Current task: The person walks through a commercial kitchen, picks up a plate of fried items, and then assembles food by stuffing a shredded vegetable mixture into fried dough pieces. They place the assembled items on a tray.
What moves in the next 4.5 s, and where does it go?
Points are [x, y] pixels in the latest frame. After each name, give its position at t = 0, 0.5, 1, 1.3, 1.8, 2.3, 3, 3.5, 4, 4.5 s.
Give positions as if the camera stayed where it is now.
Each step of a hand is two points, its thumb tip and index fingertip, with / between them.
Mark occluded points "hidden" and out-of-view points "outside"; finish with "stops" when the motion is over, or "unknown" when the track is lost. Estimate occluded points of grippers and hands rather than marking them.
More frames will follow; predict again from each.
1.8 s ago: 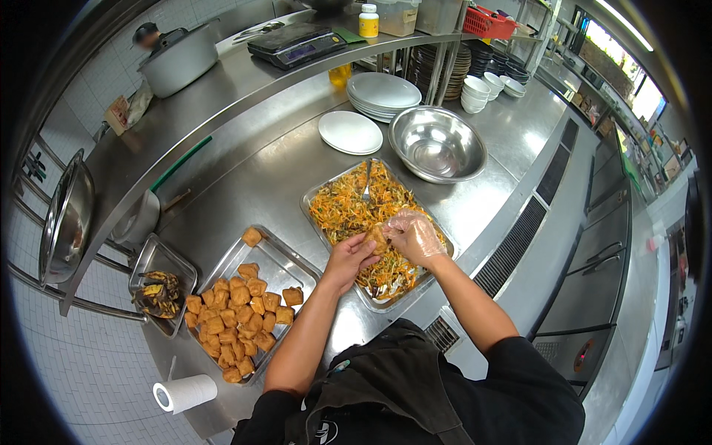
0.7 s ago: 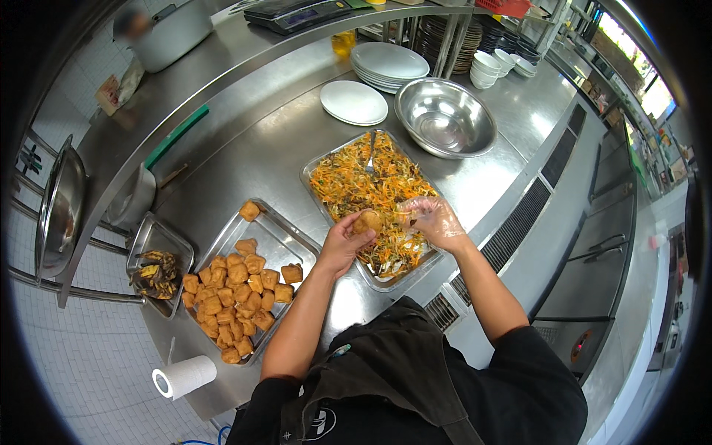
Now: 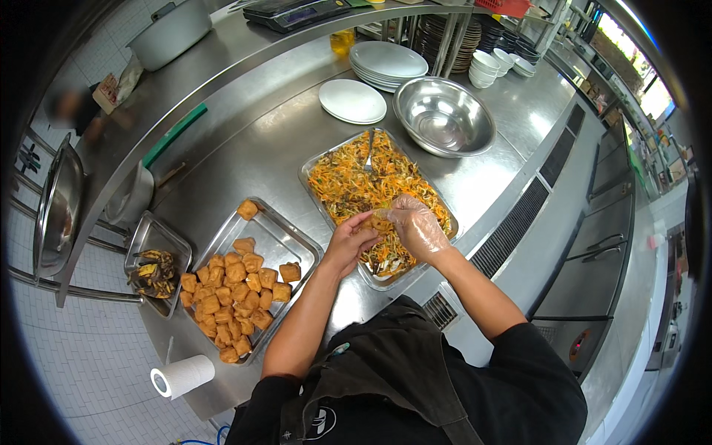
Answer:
fried tofu puff: [380, 222] [378, 221] [376, 223] [374, 225] [379, 226] [363, 215] [369, 222] [372, 224] [367, 219] [363, 223]
left hand: [373, 230]/[374, 212] [378, 234]/[375, 210] [372, 232]/[371, 214] [374, 232]/[373, 215] [373, 233]/[373, 217] [362, 228]/[356, 206] [368, 231]/[365, 212] [369, 231]/[368, 214] [367, 230]/[361, 209] [361, 232]/[356, 212]

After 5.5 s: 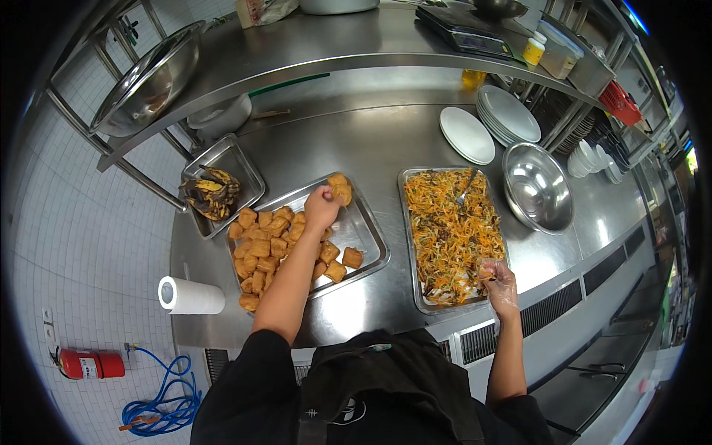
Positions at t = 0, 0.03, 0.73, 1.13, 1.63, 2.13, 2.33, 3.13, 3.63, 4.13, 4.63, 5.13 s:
fried tofu puff: hidden hidden hidden [311, 189] [432, 234] [440, 246] [441, 244] [450, 250] [454, 253] [463, 250] [465, 246] [453, 245]
pinch of shredded vegetables: hidden hidden hidden hidden hidden [495, 276] [489, 272] [463, 250] [457, 254] hidden hidden hidden
left hand: [342, 196]/[334, 191] [340, 194]/[332, 190] [342, 195]/[323, 189] [316, 194]/[309, 187] [419, 240]/[425, 224] [423, 250]/[434, 237] [427, 252]/[434, 237] [446, 257]/[446, 243] [454, 260]/[453, 253] [460, 257]/[463, 246] [454, 250]/[454, 235] [444, 238]/[445, 229]
right hand: [482, 278]/[483, 264] [482, 279]/[483, 266] [483, 279]/[482, 267] [483, 278]/[481, 265] [436, 251]/[439, 230] [492, 277]/[498, 267] [487, 281]/[485, 274] [468, 263]/[469, 247] [462, 264]/[464, 260] [466, 260]/[471, 252] [479, 256]/[480, 235] [487, 248]/[483, 222]

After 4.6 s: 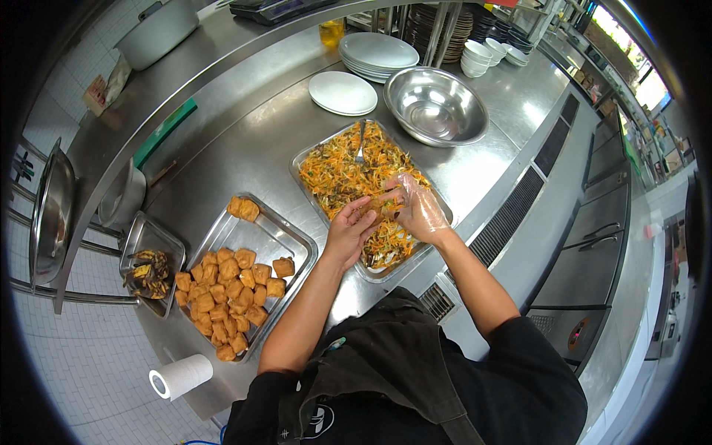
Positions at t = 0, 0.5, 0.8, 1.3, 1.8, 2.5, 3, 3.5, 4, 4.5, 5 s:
fried tofu puff: [375, 208] [364, 212] [365, 213] [375, 212] [373, 209] [365, 196] [368, 204] [358, 205] [359, 209] [377, 213] [380, 208]
left hand: [372, 214]/[367, 198] [357, 208]/[356, 197] [356, 208]/[358, 200] [367, 215]/[366, 204] [357, 204]/[365, 197] [357, 201]/[351, 191] [369, 212]/[361, 194] [339, 201]/[348, 196] [347, 202]/[358, 203] [370, 205]/[367, 200] [373, 214]/[374, 206]
right hand: [399, 208]/[389, 187] [401, 197]/[387, 172] [432, 165]/[394, 176] [383, 214]/[382, 209] [380, 208]/[380, 195] [379, 197]/[378, 191] [380, 199]/[382, 193] [387, 208]/[386, 206] [395, 234]/[394, 228] [388, 218]/[385, 212] [395, 209]/[389, 205]

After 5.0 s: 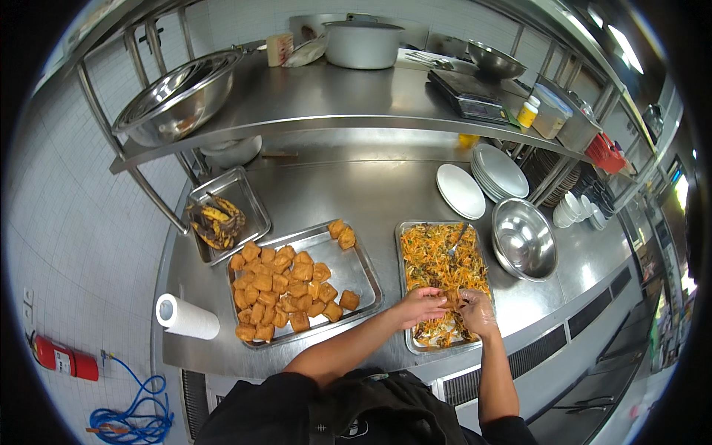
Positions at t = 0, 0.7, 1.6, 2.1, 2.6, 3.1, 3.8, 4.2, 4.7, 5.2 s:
fried tofu puff: [449, 298] [452, 300] [463, 292] [463, 281] [462, 296] [462, 293] [445, 296] [352, 250] stops
fried tofu puff: [349, 299] [349, 299] [349, 299] [349, 299] [349, 299] [349, 299] [349, 299] [349, 299] [349, 299] [393, 269]
left hand: [444, 300]/[445, 294] [448, 293]/[451, 295] [459, 287]/[457, 287] [456, 287]/[455, 271] [457, 306]/[460, 285] [449, 297]/[451, 282] [450, 308]/[448, 290] [360, 255]/[344, 247] [358, 277]/[333, 263] [396, 271]/[390, 259]
right hand: [460, 304]/[458, 299] [462, 304]/[466, 287] [472, 292]/[468, 274] [471, 288]/[468, 279] [473, 292]/[478, 277] [472, 291]/[468, 283] [457, 300]/[452, 293] [477, 299]/[475, 295] [477, 309]/[476, 307] [472, 306]/[484, 294]

